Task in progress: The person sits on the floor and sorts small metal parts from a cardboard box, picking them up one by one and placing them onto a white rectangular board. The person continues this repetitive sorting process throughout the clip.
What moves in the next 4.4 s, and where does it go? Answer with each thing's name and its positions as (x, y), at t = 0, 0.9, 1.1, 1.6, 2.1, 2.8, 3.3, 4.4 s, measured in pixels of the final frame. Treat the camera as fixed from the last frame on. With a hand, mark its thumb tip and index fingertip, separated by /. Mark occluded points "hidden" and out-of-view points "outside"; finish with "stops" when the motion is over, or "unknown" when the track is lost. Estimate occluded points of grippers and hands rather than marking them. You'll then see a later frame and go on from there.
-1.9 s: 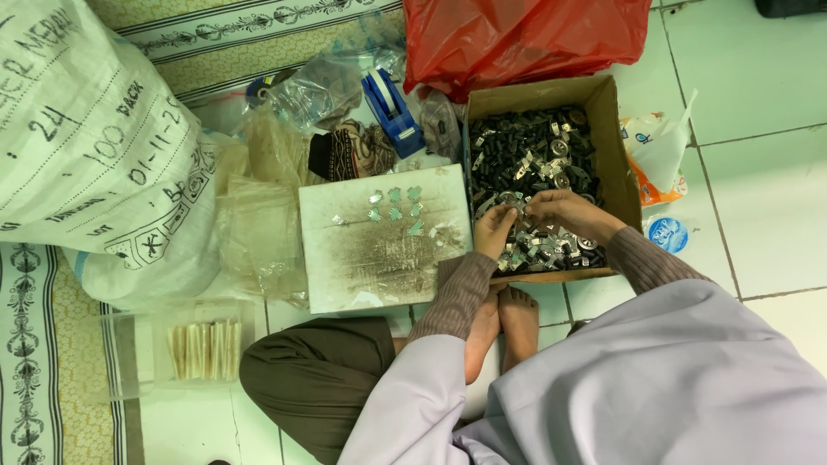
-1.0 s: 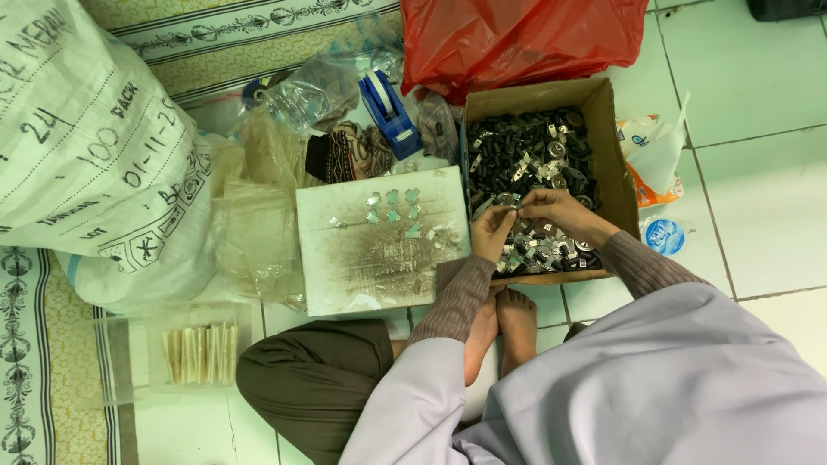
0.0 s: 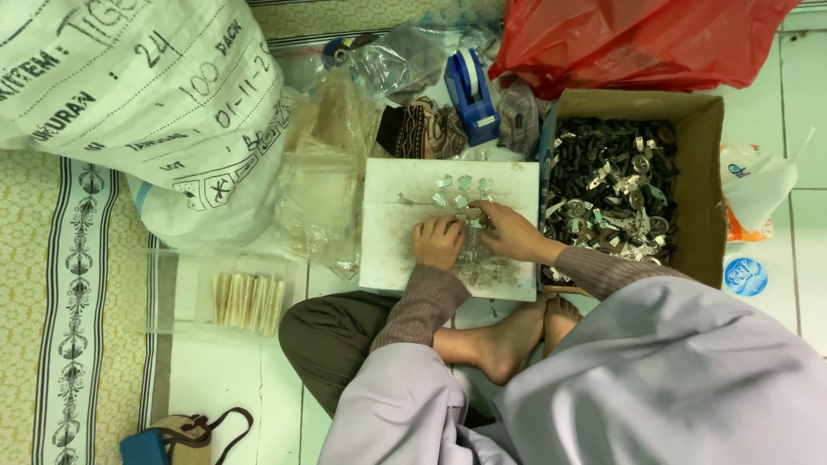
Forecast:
left hand: (462, 228)/(459, 225) (462, 230)/(459, 219) (461, 229)/(457, 217) (461, 227)/(460, 219) (460, 225)/(457, 215) (457, 217)/(458, 209) (593, 261)/(594, 235) (579, 252)/(576, 249)
right hand: (479, 236)/(470, 204) (477, 238)/(471, 222) (478, 239)/(476, 224) (473, 232)/(473, 221) (474, 230)/(472, 216) (549, 201)/(556, 183) (604, 283)/(602, 245) (615, 276)/(609, 262)

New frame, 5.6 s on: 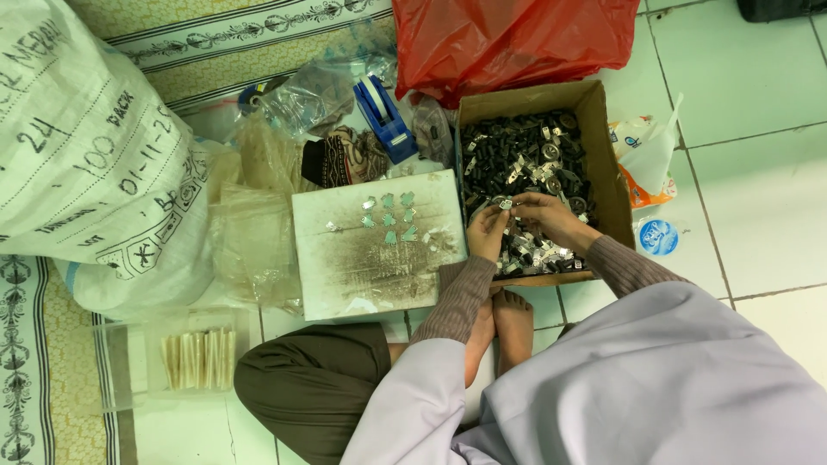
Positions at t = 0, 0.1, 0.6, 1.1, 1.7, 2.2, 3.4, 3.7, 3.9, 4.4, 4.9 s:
small shiny metal clip: (505, 204) (501, 204) (387, 240) (363, 244) (360, 247) (361, 246) (377, 247) stops
left hand: (506, 210)/(502, 205) (505, 210)/(501, 208) (390, 241)/(385, 239) (376, 246)/(368, 246) (378, 253)/(368, 244) (372, 251)/(364, 244) (511, 266)/(509, 252) (502, 258)/(501, 253) (501, 260)/(501, 255) (505, 260)/(504, 264) (519, 263)/(521, 255)
right hand: (513, 213)/(508, 205) (508, 211)/(501, 204) (419, 255)/(406, 232) (399, 268)/(385, 244) (394, 270)/(380, 248) (402, 264)/(384, 235) (537, 264)/(531, 243) (544, 268)/(533, 251) (543, 269)/(535, 252) (537, 275)/(533, 254) (540, 274)/(540, 266)

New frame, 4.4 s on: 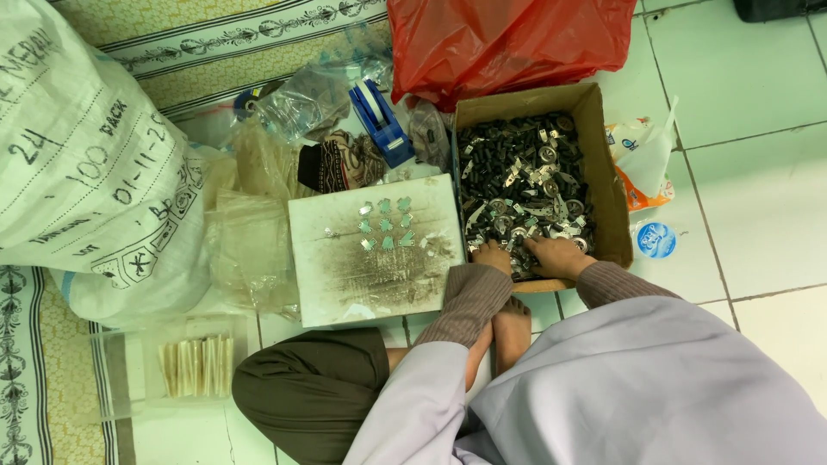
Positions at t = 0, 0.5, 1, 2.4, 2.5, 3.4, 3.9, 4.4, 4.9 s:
small shiny metal clip: hidden hidden (516, 207) (509, 209) (509, 209) (508, 209) (496, 208) (484, 221) (458, 225)
left hand: (501, 255)/(501, 259) (515, 257)/(517, 249) (495, 219)/(497, 208) (510, 217)/(507, 215) (513, 217)/(510, 216) (512, 217)/(506, 216) (500, 220)/(499, 215) (483, 230)/(482, 223) (453, 234)/(451, 227)
right hand: (533, 269)/(529, 249) (537, 269)/(536, 260) (520, 214)/(517, 220) (514, 206)/(509, 204) (514, 207)/(509, 204) (518, 210)/(509, 207) (501, 212)/(493, 210) (491, 221)/(481, 220) (467, 225)/(459, 224)

